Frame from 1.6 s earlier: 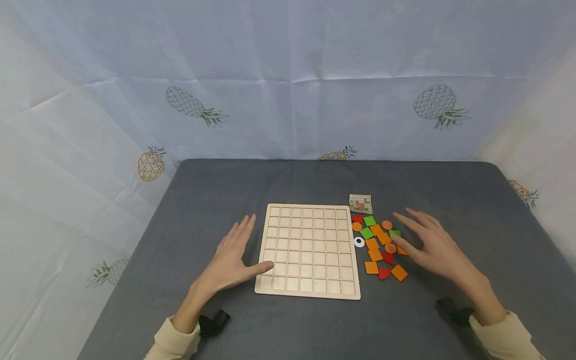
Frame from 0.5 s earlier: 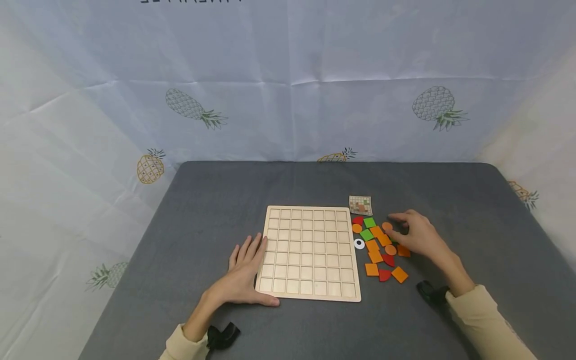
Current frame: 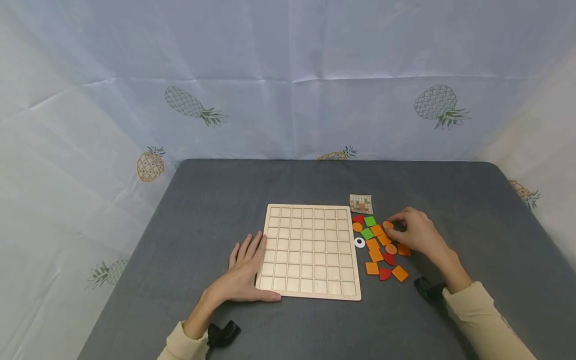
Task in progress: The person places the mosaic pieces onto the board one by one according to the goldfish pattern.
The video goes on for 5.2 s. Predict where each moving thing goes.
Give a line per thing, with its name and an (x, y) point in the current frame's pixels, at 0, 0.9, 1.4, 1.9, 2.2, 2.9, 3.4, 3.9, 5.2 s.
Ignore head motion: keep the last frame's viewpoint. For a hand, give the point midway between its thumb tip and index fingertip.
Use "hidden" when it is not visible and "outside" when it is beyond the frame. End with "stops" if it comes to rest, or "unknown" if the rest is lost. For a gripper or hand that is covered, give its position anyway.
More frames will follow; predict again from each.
salmon-orange round tile: (388, 225) (359, 217) (343, 222) (322, 227) (306, 231) (277, 240) (274, 246) stops
wooden grid board: (308, 250) (309, 247) (309, 246) (312, 240) stops
right hand: (390, 231) (359, 222) (344, 226) (322, 231) (303, 236) (276, 244) (273, 250) (272, 251) (306, 234)

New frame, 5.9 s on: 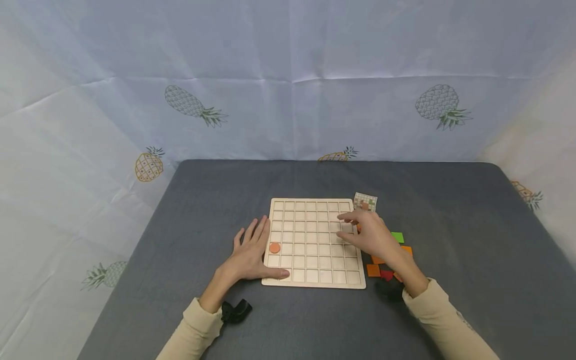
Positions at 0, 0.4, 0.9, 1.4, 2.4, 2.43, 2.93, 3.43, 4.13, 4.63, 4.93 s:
bright orange round tile: (362, 227) (362, 227) (362, 227) (362, 228) (362, 226) (362, 226) (353, 221) (335, 217) (305, 216) (290, 218) (285, 219)
right hand: (338, 229) (354, 229) (360, 232) (362, 231) (362, 230) (362, 229) (352, 225) (335, 220) (304, 221) (289, 222) (284, 223)

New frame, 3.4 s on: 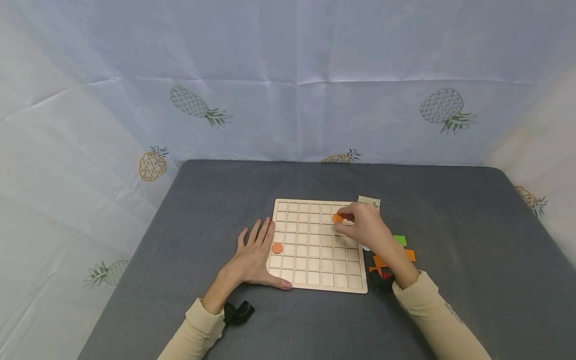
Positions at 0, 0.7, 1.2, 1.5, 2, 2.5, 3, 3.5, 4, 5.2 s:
bright orange round tile: (337, 219) (308, 218) (293, 219) (288, 221) (282, 225) stops
right hand: (338, 222) (307, 222) (292, 223) (287, 224) (280, 228) (277, 227) (279, 227) (290, 226) (318, 229) (391, 253)

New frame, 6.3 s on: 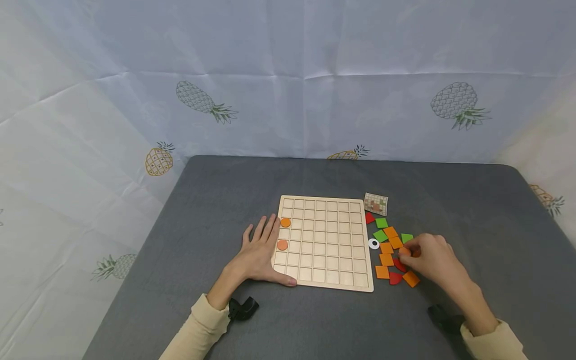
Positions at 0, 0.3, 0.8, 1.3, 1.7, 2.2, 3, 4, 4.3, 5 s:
salmon-orange round tile: (404, 253) (399, 247) (367, 240) (333, 241) (317, 245) (298, 254) (294, 257) stops
right hand: (404, 258) (398, 252) (365, 245) (331, 246) (315, 250) (296, 258) (291, 263) (306, 254) (327, 249) (370, 257)

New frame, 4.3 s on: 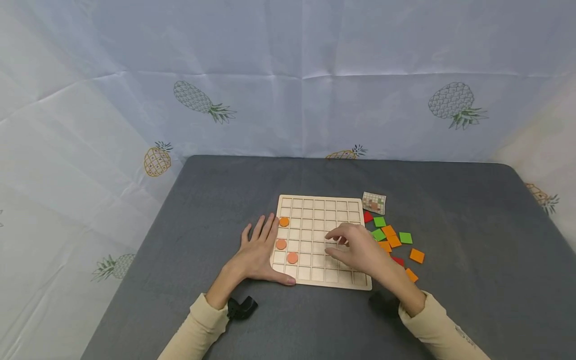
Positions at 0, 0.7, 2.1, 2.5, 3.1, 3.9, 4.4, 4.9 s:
red quarter-circle tile: (399, 262) hidden (398, 261) (397, 259) (383, 253) (338, 253) (315, 255) (305, 258)
right hand: (326, 248) (368, 256) (398, 267) (396, 265) (379, 259) (334, 259) (312, 260) (301, 263)

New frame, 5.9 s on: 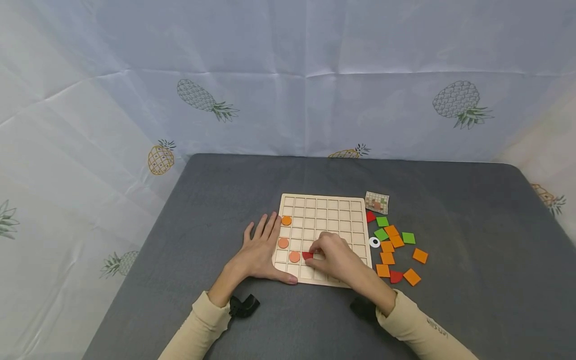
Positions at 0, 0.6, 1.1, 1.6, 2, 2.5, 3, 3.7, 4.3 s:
right hand: (307, 263) (317, 256) (347, 247) (368, 250) (372, 248) (376, 246) (375, 245) (375, 246) (372, 240)

